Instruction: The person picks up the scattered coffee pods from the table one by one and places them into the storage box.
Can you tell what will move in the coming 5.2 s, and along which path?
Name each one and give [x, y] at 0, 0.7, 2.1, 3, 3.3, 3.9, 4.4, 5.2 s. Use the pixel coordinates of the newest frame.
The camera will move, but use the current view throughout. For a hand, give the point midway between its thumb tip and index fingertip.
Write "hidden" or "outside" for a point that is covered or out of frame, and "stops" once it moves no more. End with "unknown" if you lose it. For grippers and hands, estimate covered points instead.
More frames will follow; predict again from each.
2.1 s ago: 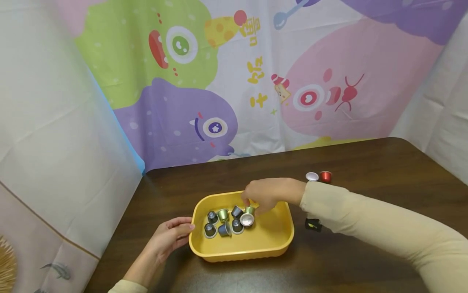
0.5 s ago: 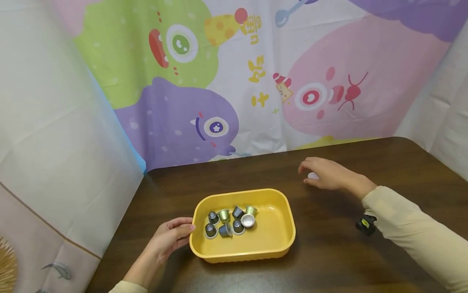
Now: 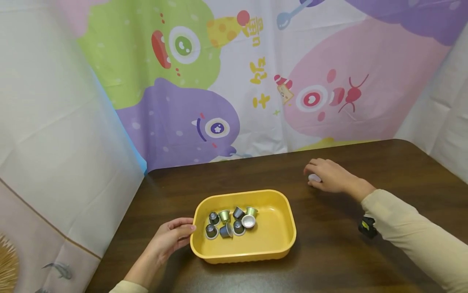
silver-topped coffee pod: [314, 178] [314, 179] [312, 187] [311, 193] [309, 195] [300, 195] [287, 194] [263, 200]
right hand: [301, 178] [303, 179] [303, 186] [301, 194] [299, 195] [291, 195] [280, 193] [259, 200]

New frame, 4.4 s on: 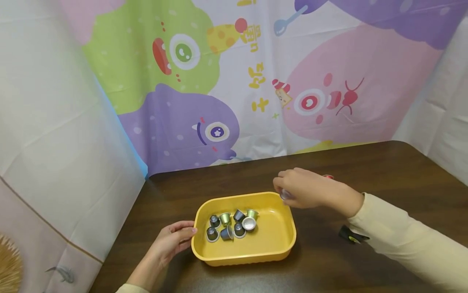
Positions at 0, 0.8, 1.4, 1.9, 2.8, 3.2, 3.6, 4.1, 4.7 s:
silver-topped coffee pod: [286, 195] [262, 202] hidden hidden [232, 221] stops
right hand: [279, 195] [259, 201] [245, 204] [232, 213] [229, 213] [238, 207] [246, 201] [258, 192] [282, 182]

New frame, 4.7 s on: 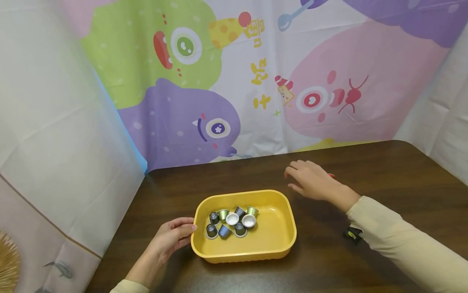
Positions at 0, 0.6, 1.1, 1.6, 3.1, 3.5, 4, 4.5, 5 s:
red coffee pod: [331, 176] [331, 176] [331, 176] [330, 179] [324, 185] [319, 187] [316, 190] [309, 192] [296, 196]
right hand: [283, 180] [306, 178] [315, 179] [318, 179] [315, 186] [308, 187] [306, 192] [300, 194] [287, 198]

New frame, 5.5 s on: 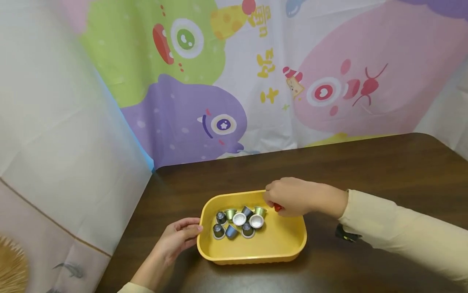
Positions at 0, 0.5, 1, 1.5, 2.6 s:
red coffee pod: [279, 207] [263, 207] [267, 211] [271, 214] [269, 216]
right hand: [273, 205] [263, 206] [262, 205] [261, 209] [294, 196]

